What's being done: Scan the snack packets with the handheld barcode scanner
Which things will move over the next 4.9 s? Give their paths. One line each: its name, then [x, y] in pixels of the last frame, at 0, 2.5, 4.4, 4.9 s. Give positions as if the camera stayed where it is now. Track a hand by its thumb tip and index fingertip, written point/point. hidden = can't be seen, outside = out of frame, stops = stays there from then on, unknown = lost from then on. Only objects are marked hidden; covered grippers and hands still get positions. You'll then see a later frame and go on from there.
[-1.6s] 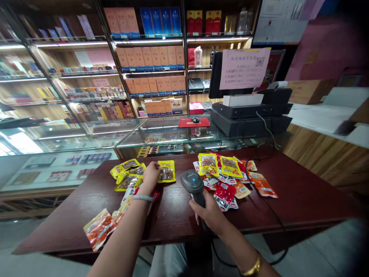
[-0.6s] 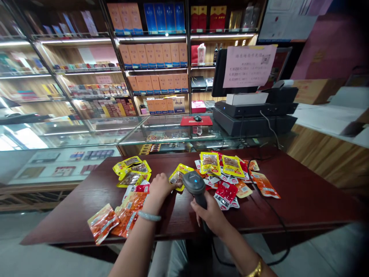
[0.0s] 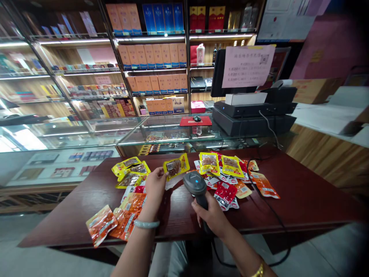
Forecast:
handheld barcode scanner: [199, 193] [187, 198] hidden [203, 191]
yellow snack packet: [176, 165] [193, 173] [193, 173] hidden
orange snack packet: [135, 203] [144, 197] [167, 168] [196, 167]
left hand: [167, 173]/[167, 171] [144, 204]/[134, 189] [172, 169]/[168, 171] unknown
right hand: [189, 203]/[196, 202] [179, 209]/[185, 206] unknown

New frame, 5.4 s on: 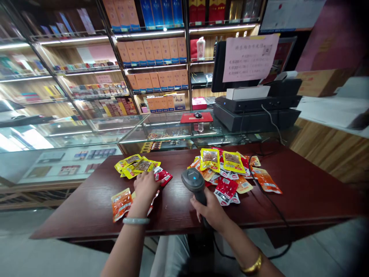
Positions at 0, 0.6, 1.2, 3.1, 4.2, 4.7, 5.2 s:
handheld barcode scanner: [197, 190] [198, 188] [198, 187] [200, 184] [214, 182] [209, 183] [197, 185]
red and white snack packet: [164, 178] [164, 178] [179, 174] [188, 198] stops
red and white snack packet: [148, 173] [151, 166] [159, 169] [174, 161] [194, 167] [192, 168] hidden
left hand: [162, 180]/[156, 176] [154, 169]/[150, 166] [179, 172]/[178, 169] [175, 163]/[169, 164] [189, 173]/[185, 162] [179, 169]/[173, 164] [149, 169]/[148, 167]

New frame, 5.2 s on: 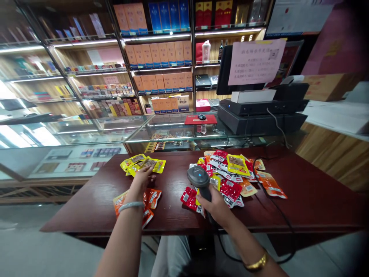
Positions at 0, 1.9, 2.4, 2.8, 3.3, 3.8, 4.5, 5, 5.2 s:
handheld barcode scanner: [202, 185] [199, 177] [217, 176] [228, 177] [207, 182] [194, 185] [203, 179] [217, 180] [222, 180]
yellow snack packet: [154, 165] [177, 161] [205, 155] [218, 155] [226, 159] [226, 159] [226, 159] [226, 159] hidden
yellow snack packet: [137, 168] [137, 168] [137, 168] [137, 168] [144, 164] [155, 162] [173, 158] [209, 155] [217, 158]
left hand: [153, 168]/[153, 166] [169, 159]/[172, 161] [194, 151]/[198, 154] [218, 153]/[221, 155] [146, 163]/[137, 165] unknown
right hand: [195, 195]/[199, 192] [190, 184]/[195, 183] [207, 183]/[211, 182] [219, 183]/[223, 184] [200, 191]/[205, 190] [187, 196]/[193, 193] [195, 187]/[199, 186] unknown

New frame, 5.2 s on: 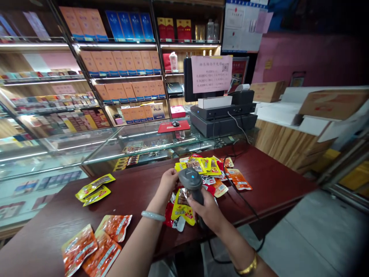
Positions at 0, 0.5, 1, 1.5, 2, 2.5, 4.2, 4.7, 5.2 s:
handheld barcode scanner: [194, 189] [194, 190] [174, 201] [164, 208] [163, 208] hidden [171, 177] [159, 178] [160, 178]
orange snack packet: [80, 249] [80, 249] [79, 248] [131, 202] [132, 202] [137, 206] [162, 177] [167, 167] [167, 167]
orange snack packet: [102, 256] [102, 256] [105, 255] [144, 216] [142, 217] [139, 218] stops
orange snack packet: [115, 227] [115, 227] [115, 227] [143, 204] [144, 203] [148, 203] [148, 203] [145, 202] [129, 194]
left hand: [185, 171]/[176, 176] [174, 179]/[169, 186] [115, 262]/[95, 236] [154, 219]/[141, 197] [142, 206]/[136, 203] [124, 211]/[126, 199] [166, 176]/[166, 173] [140, 213]/[129, 210] [126, 188]/[123, 189]
right hand: [186, 199]/[191, 197] [187, 198]/[191, 196] [166, 216]/[174, 214] [155, 225]/[162, 219] [155, 224]/[162, 218] unknown

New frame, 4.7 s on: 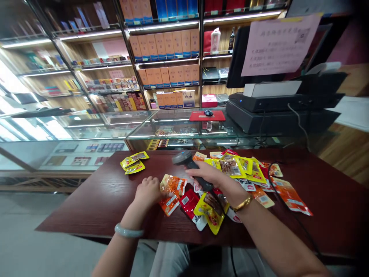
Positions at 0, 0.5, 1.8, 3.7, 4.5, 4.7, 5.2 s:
orange snack packet: [169, 203] [169, 203] [169, 203] hidden [168, 150] [173, 153] [182, 166]
orange snack packet: [173, 185] [161, 175] [177, 152] [202, 158] hidden hidden hidden
left hand: [168, 193]/[158, 187] [158, 168]/[155, 167] [174, 155]/[172, 159] unknown

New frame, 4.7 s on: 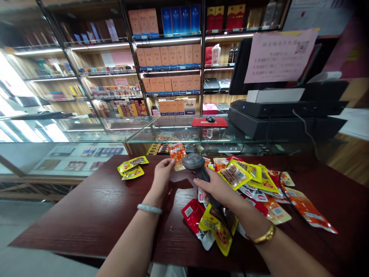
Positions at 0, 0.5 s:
orange snack packet: [178, 156] [186, 171]
left hand: [179, 160]/[177, 163] [157, 158]/[155, 158]

